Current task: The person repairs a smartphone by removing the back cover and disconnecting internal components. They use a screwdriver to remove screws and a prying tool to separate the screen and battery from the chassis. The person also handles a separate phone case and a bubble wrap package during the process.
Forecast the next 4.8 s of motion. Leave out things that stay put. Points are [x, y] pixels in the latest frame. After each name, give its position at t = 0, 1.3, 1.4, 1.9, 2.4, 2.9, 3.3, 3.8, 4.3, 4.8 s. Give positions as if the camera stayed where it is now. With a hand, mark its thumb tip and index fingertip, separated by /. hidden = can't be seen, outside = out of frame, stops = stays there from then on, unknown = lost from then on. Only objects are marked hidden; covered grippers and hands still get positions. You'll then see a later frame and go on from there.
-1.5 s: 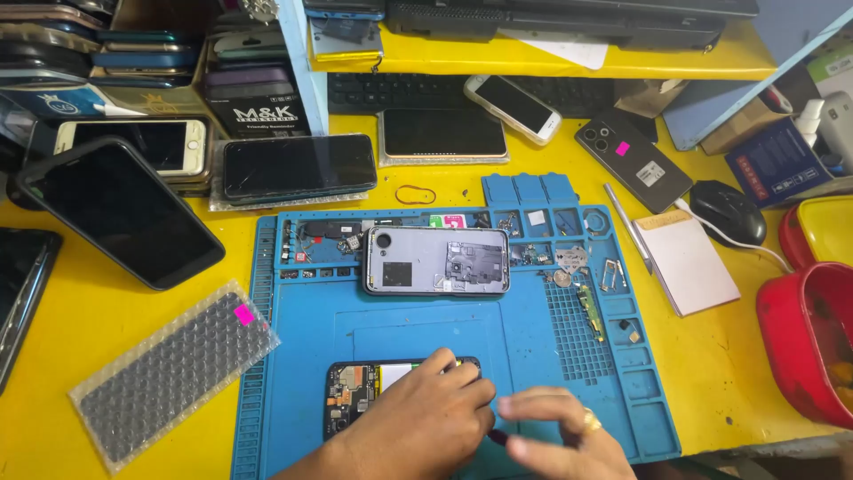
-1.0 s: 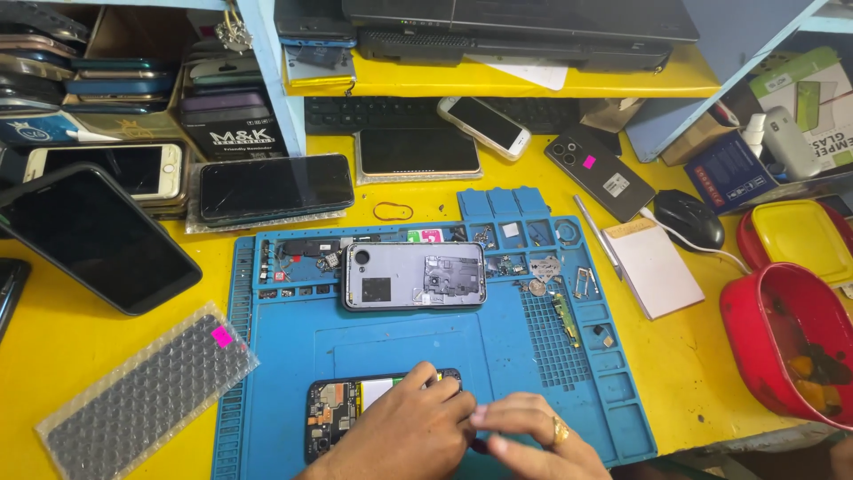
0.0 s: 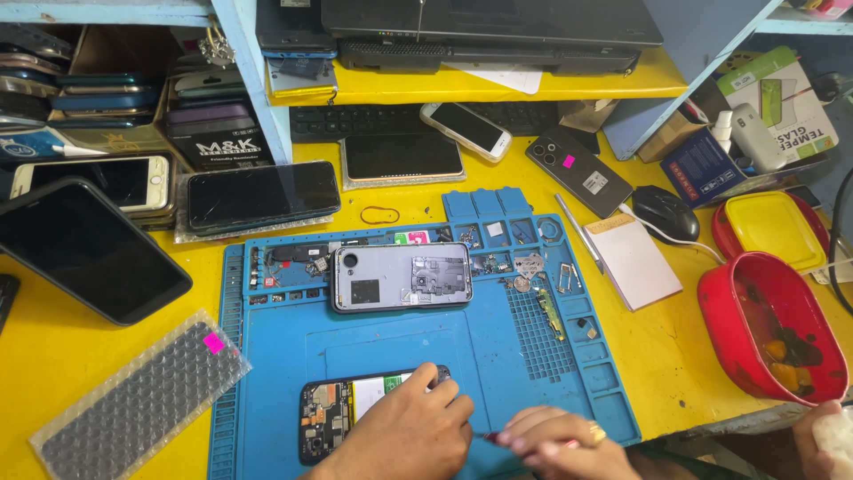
opened smartphone chassis with battery: [373, 411] [385, 397] [386, 388] [383, 389] [387, 390] [379, 382] [379, 380] [366, 384] [362, 384] [372, 387]
red screwdriver: [513, 440] [482, 433] [479, 422] [472, 409] [446, 405] [477, 425] [465, 418] [451, 409] [470, 421] [535, 322]
small black speaker cover plate: hidden [437, 390] [435, 380] [437, 379] [438, 371] [443, 377] [445, 365] hidden hidden hidden
left hand: [462, 428]/[444, 442] [407, 447]/[433, 367] [405, 437]/[425, 361] [408, 438]/[427, 361] [405, 438]/[429, 366] [430, 429]/[434, 394] [444, 416]/[430, 418] [437, 401]/[424, 421] [434, 395]/[427, 418] [455, 409]/[441, 422]
right hand: [534, 462]/[533, 451] [490, 450]/[515, 413] [487, 434]/[505, 398] [473, 424]/[492, 385] [453, 452]/[441, 415] [465, 433]/[446, 432] [479, 428]/[461, 398] [481, 450]/[469, 424] [497, 440]/[490, 422] [564, 328]/[552, 320]

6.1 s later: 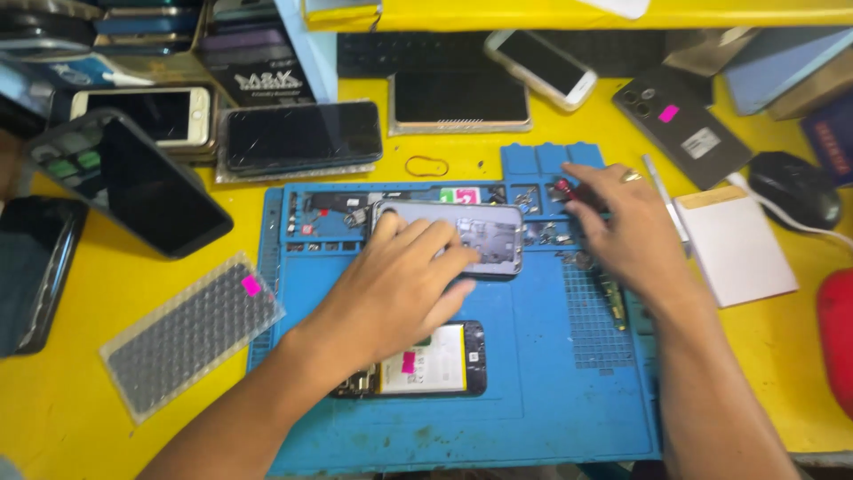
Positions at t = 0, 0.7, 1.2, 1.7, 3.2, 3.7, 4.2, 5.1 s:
opened smartphone chassis with battery: [407, 360] [425, 320] [358, 232] [350, 252] [333, 238] [313, 231] [398, 280] [451, 312]
red screwdriver: [576, 200] [569, 241] stops
small black speaker cover plate: [475, 357] [474, 350] [382, 315] [376, 325] [485, 221] hidden hidden [410, 250]
left hand: [470, 285]/[463, 266] [404, 305]/[436, 292] [349, 220]/[423, 216] [347, 229]/[370, 237] [333, 234]/[362, 192] [299, 228]/[333, 169] [347, 242]/[457, 242] [419, 287]/[494, 304]
right hand: [573, 209]/[563, 169] [465, 318]/[444, 275] [420, 282]/[423, 246] [396, 328]/[382, 310] [504, 231]/[492, 207] [430, 267]/[418, 254] [521, 253]/[515, 241] [483, 285]/[490, 278]

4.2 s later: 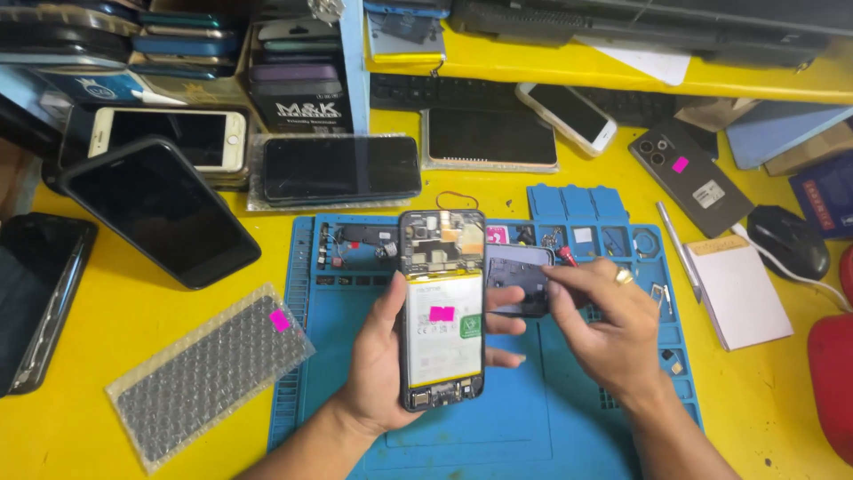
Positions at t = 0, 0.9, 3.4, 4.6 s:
opened smartphone chassis with battery: [443, 309] [484, 339] [484, 334] [481, 332]
left hand: [398, 272]/[500, 274] [460, 316]/[524, 332] [465, 312]/[488, 325] [482, 320]/[506, 301]
right hand: [553, 284]/[548, 272] [520, 314]/[528, 308] [525, 314]/[534, 313] [522, 326]/[526, 313]

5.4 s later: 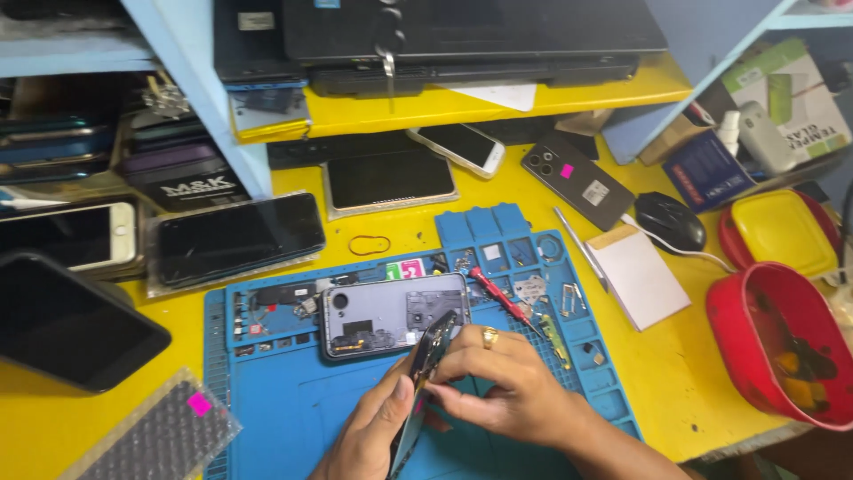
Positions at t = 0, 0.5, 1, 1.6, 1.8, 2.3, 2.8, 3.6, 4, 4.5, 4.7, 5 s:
opened smartphone chassis with battery: [420, 395] [407, 388] [394, 379] [392, 414] [383, 451] [382, 463] outside outside outside [373, 468] [364, 475] outside
bubble wrap sleeve with pink sticker: [153, 437] [153, 437] [153, 437] [153, 437] [161, 442] [206, 463] [350, 475] [380, 327] [410, 227] stops
replacement screen with orange flex cable: [153, 440] [153, 440] [153, 440] [153, 440] outside outside outside [526, 225] [539, 252] [485, 316] [461, 406] outside
left hand: [408, 375]/[445, 343] [385, 372]/[421, 366] [368, 364]/[390, 355] [311, 463]/[280, 366] [210, 479]/[144, 397] outside/[205, 401] [356, 434]/[417, 445] [407, 379]/[408, 280] [442, 356]/[439, 303] outside/[375, 412] outside/[366, 424] [356, 470]/[391, 428]
right hand: [428, 387]/[436, 378] [416, 380]/[414, 357] [408, 400]/[402, 367] [442, 449]/[424, 364] [433, 470]/[409, 405] [415, 457]/[398, 418] [415, 450]/[401, 460] [565, 235]/[566, 215] [531, 278]/[526, 231] [571, 296]/[481, 270] [522, 429]/[484, 347] outside/[442, 412]

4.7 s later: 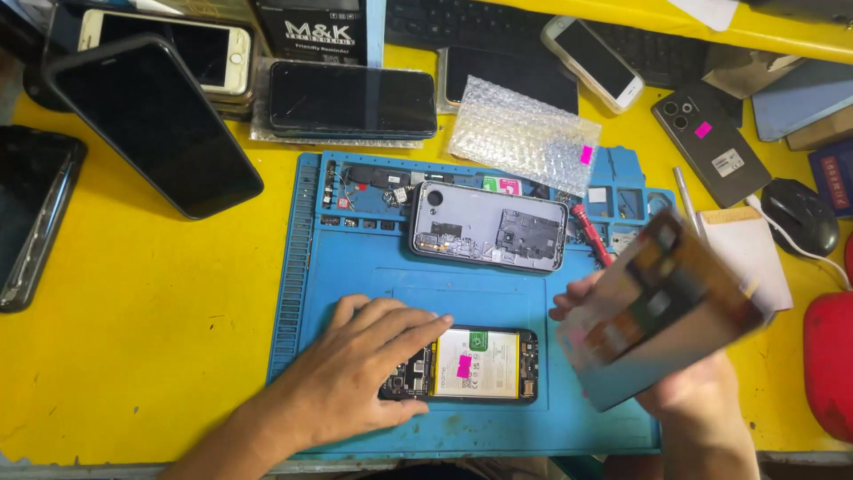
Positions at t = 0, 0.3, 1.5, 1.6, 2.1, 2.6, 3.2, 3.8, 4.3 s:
opened smartphone chassis with battery: [460, 363] [445, 371] [454, 355] stops
replacement screen with orange flex cable: [658, 309] [548, 395] [589, 359] [585, 357] [556, 348] stops
left hand: [425, 413]/[450, 321] [444, 357]/[476, 331] [433, 377]/[446, 322] [425, 377]/[433, 318] [377, 369]/[386, 348] [376, 365]/[384, 345] [376, 362]/[382, 346] [380, 366]/[389, 348] [388, 375]/[405, 359]
right hand: [654, 364]/[597, 280] [533, 443]/[575, 322] [460, 386]/[448, 372] [454, 382]/[442, 371] [438, 404]/[418, 360] [430, 398]/[417, 358] [434, 374]/[419, 363] [439, 373]/[417, 360] [430, 371]/[418, 351]

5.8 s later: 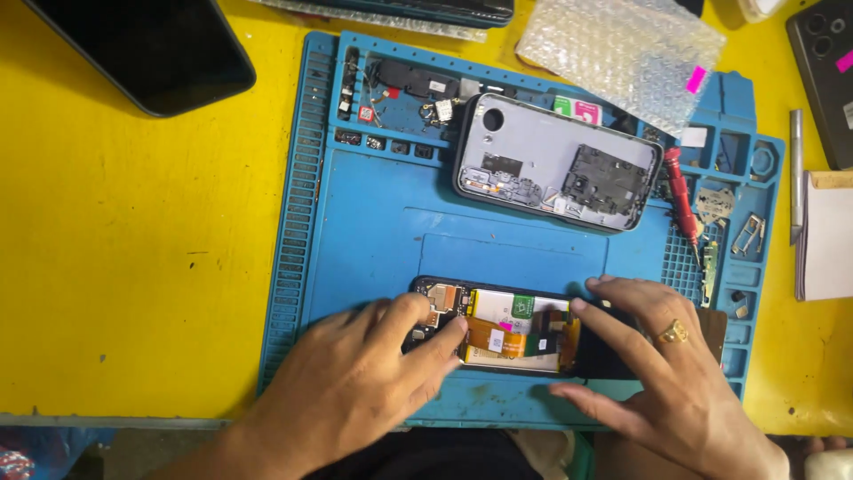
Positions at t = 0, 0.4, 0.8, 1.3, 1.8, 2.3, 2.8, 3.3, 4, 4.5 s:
opened smartphone chassis with battery: [494, 327] [502, 329] [502, 329] [499, 331] [478, 307] [461, 274] [462, 279] [458, 272] [456, 268] [388, 265]
replacement screen with orange flex cable: [649, 341] [664, 347] [658, 345] [660, 349] [648, 323] [623, 299] stops
left hand: [441, 350]/[458, 324] [446, 309]/[450, 316] [441, 312]/[456, 302] [461, 362]/[460, 305] [436, 346]/[465, 271] [401, 316]/[435, 270] [407, 309]/[446, 303] [425, 306]/[443, 303] [435, 312]/[452, 306] [356, 320]/[378, 300]
right hand: [558, 392]/[577, 304] [579, 409]/[608, 321] [607, 404]/[648, 323] [632, 396]/[659, 314] [619, 366]/[649, 292] [609, 347]/[640, 271] [606, 316]/[641, 244] [743, 223]/[756, 181] [773, 229]/[780, 206] [833, 166]/[805, 146]

